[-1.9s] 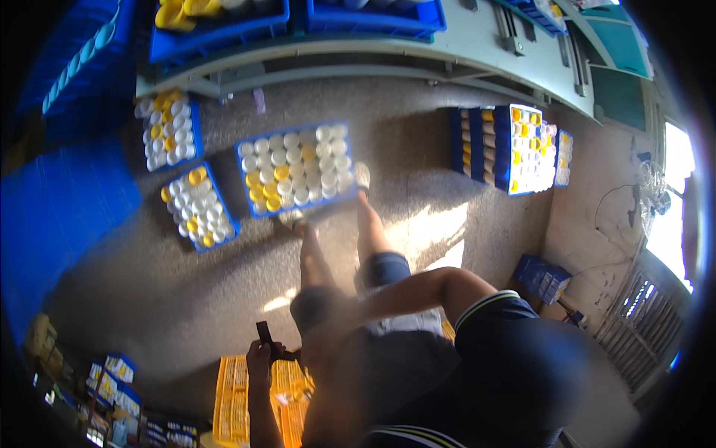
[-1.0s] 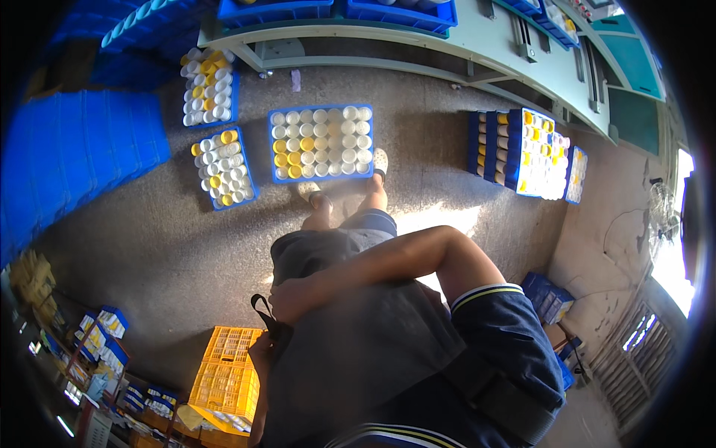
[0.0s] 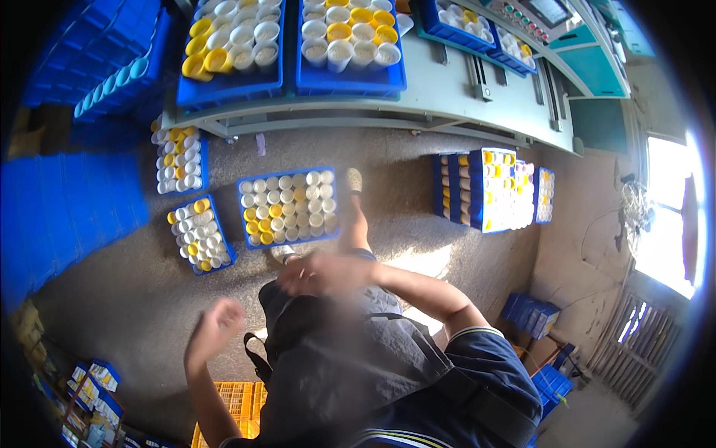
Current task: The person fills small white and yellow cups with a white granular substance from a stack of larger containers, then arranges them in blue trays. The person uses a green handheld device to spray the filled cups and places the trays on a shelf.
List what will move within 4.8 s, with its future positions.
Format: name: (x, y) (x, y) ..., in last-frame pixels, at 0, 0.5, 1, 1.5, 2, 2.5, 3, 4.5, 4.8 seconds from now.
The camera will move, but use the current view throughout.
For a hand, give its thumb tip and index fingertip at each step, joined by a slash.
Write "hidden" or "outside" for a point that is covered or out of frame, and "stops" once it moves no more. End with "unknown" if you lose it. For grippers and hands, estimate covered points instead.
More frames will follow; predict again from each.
large bunch of filled white and yellow cups: (350, 36) (350, 36) (350, 36) (350, 36) hidden hidden hidden (361, 43) (357, 130)
left hand: (243, 322)/(241, 309) (340, 53)/(330, 37) (315, 166)/(304, 156) (275, 288)/(254, 289) (268, 306)/(254, 304) (277, 302)/(259, 297) (279, 302)/(263, 296) (342, 39)/(344, 24) (352, 150)/(351, 121)
right hand: (294, 288)/(283, 280) (381, 60)/(382, 47) (371, 56)/(367, 41) (234, 242)/(229, 235) (218, 244)/(220, 243) (309, 249)/(305, 247) (335, 242)/(332, 238) (380, 57)/(376, 26) (402, 157)/(396, 112)

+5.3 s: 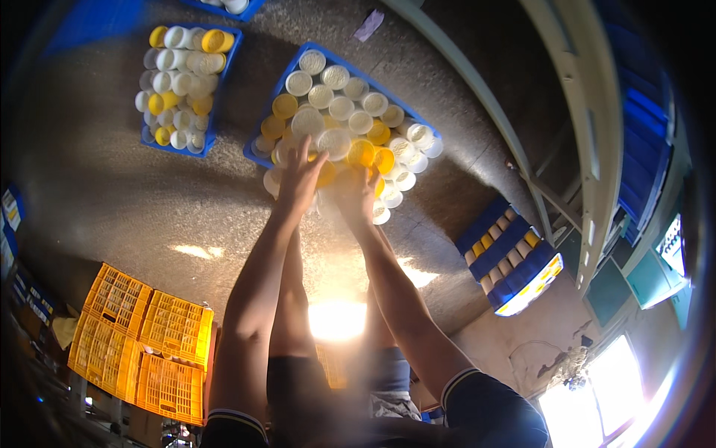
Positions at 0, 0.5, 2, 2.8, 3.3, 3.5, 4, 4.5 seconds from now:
left hand: (310, 173)/(327, 152) (312, 159)/(335, 130) (299, 314)/(294, 292) (297, 301)/(293, 289) (294, 293)/(289, 280) (322, 257)/(321, 237) unknown
right hand: (342, 193)/(353, 163) (334, 180)/(361, 154) (350, 209)/(347, 206) (354, 224)/(354, 219) (370, 225)/(367, 214) (399, 239)/(398, 228) unknown

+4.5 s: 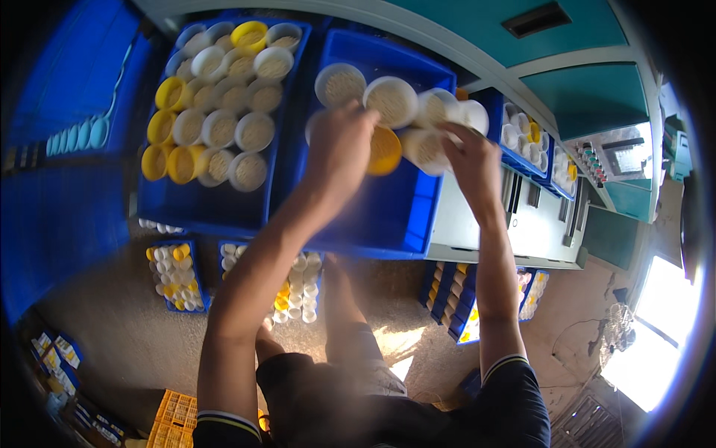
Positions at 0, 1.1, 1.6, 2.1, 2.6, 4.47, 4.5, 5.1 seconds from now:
bunch of filled white cups with one yellow cup: (392, 121) (268, 267) stops
large bunch of filled yellow and white cups: (209, 137) hidden hidden (215, 131) (186, 252) (289, 308) stops
left hand: (360, 126)/(371, 114) (249, 267)/(250, 259) (254, 279)/(252, 267) (190, 135)/(206, 88) (152, 246)/(140, 211) (277, 316)/(277, 298) (276, 316)/(277, 298) (261, 317)/(253, 298)
right hand: (443, 139)/(439, 124) (283, 273)/(283, 265) (271, 288)/(269, 270) (229, 143)/(236, 95) (230, 233)/(192, 202) (307, 323)/(301, 311) (307, 324)/(302, 314) (300, 323)/(298, 314)

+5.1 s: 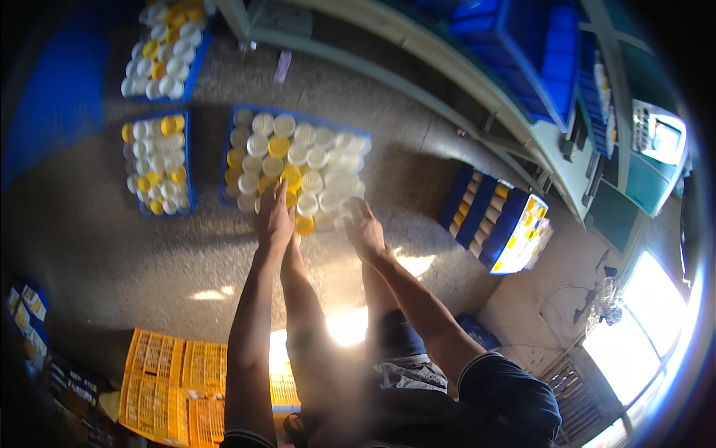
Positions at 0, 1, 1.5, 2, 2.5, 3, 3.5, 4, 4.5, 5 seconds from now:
small bunch of filled white cups: hidden hidden (215, 180) (309, 145) (302, 147) (291, 155) (263, 136) (255, 140) stops
small bunch of white cups with one yellow cup: hidden hidden (430, 178) (361, 159) (354, 153) (361, 160) (319, 146) (296, 142) stops

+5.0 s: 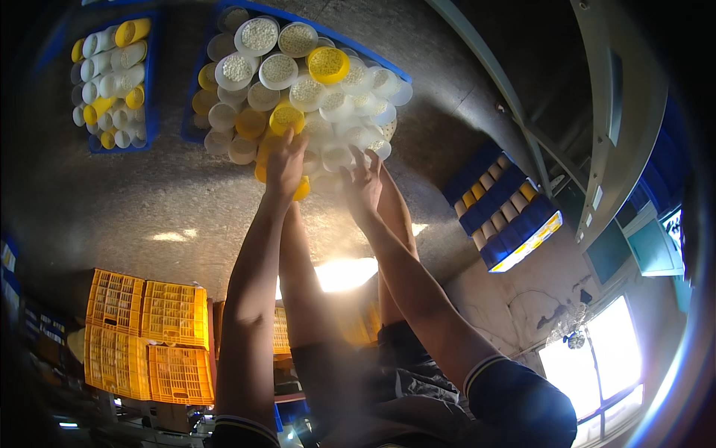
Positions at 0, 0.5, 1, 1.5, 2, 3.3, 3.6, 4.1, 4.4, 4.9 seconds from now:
small bunch of filled yellow and white cups: (285, 134) (237, 133) (237, 112) (238, 113) (238, 113) (238, 113) (238, 113) hidden hidden hidden
small bunch of filled white cups: (349, 148) (365, 150) (308, 129) (302, 128) (302, 128) (302, 128) (302, 128) hidden hidden hidden
pair of yellow cups: (291, 185) (291, 185) (291, 185) (279, 179) (264, 188) (219, 166) (219, 164) hidden hidden hidden
filled white cups: hidden hidden (348, 188) (348, 182) (340, 177) (291, 165) (284, 175) hidden hidden hidden
left hand: (299, 145)/(304, 134) (241, 154)/(248, 138) (238, 134)/(248, 114) (288, 184)/(280, 172) (267, 193)/(263, 193) (229, 162)/(224, 155) (230, 162)/(225, 157) unknown
right hand: (345, 169)/(354, 149) (352, 172)/(356, 160) (300, 149)/(306, 133) (347, 198)/(361, 195) (328, 180)/(342, 188) (284, 180)/(295, 181) (305, 199)/(313, 190) (626, 102)/(636, 93) (598, 66)/(598, 67) (534, 238)/(596, 198)

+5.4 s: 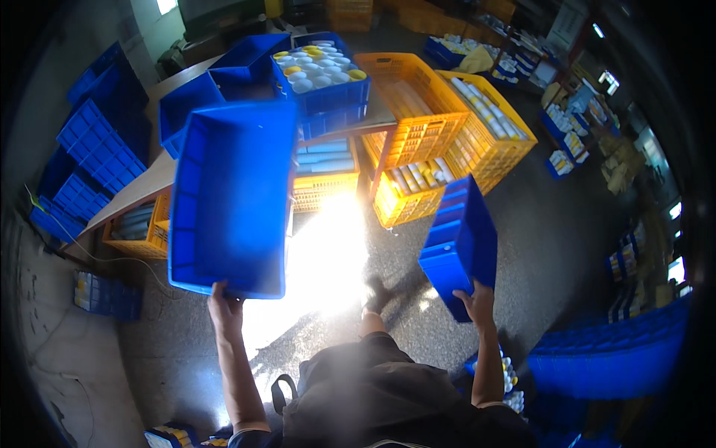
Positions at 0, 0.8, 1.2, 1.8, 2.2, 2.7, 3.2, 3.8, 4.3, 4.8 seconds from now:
blue plastic tray: (461, 246) (380, 82) hidden hidden hidden hidden hidden hidden hidden hidden
blue plastic tray: (233, 199) (180, 106) (180, 106) (180, 106) hidden hidden hidden hidden hidden hidden
blue tray of empty white and yellow cups: (320, 81) (320, 81) (321, 82) (142, 204) (145, 352) (183, 362) (171, 339) (183, 333) (180, 316) (188, 310)
green air spray gun with hose: (37, 204) (37, 204) (37, 204) (37, 204) (37, 204) (39, 185) (109, 311) (115, 294) (113, 278) (118, 271)
left hand: (223, 278)/(227, 275) (182, 136)/(186, 136) (296, 167)/(297, 162) (167, 268)/(171, 266) (172, 364)/(175, 361) (211, 362)/(218, 359) (190, 357)/(198, 378) (202, 350)/(215, 361) (205, 327)/(221, 324) (207, 318)/(221, 320)
right hand: (455, 291)/(467, 279) (371, 72)/(368, 73) (357, 71)/(355, 75) (173, 168)/(191, 170) (67, 205)/(65, 194) (42, 190)/(45, 180) (141, 304)/(141, 308) (137, 292)/(135, 288) (131, 285)/(132, 282) (137, 279)/(142, 284)

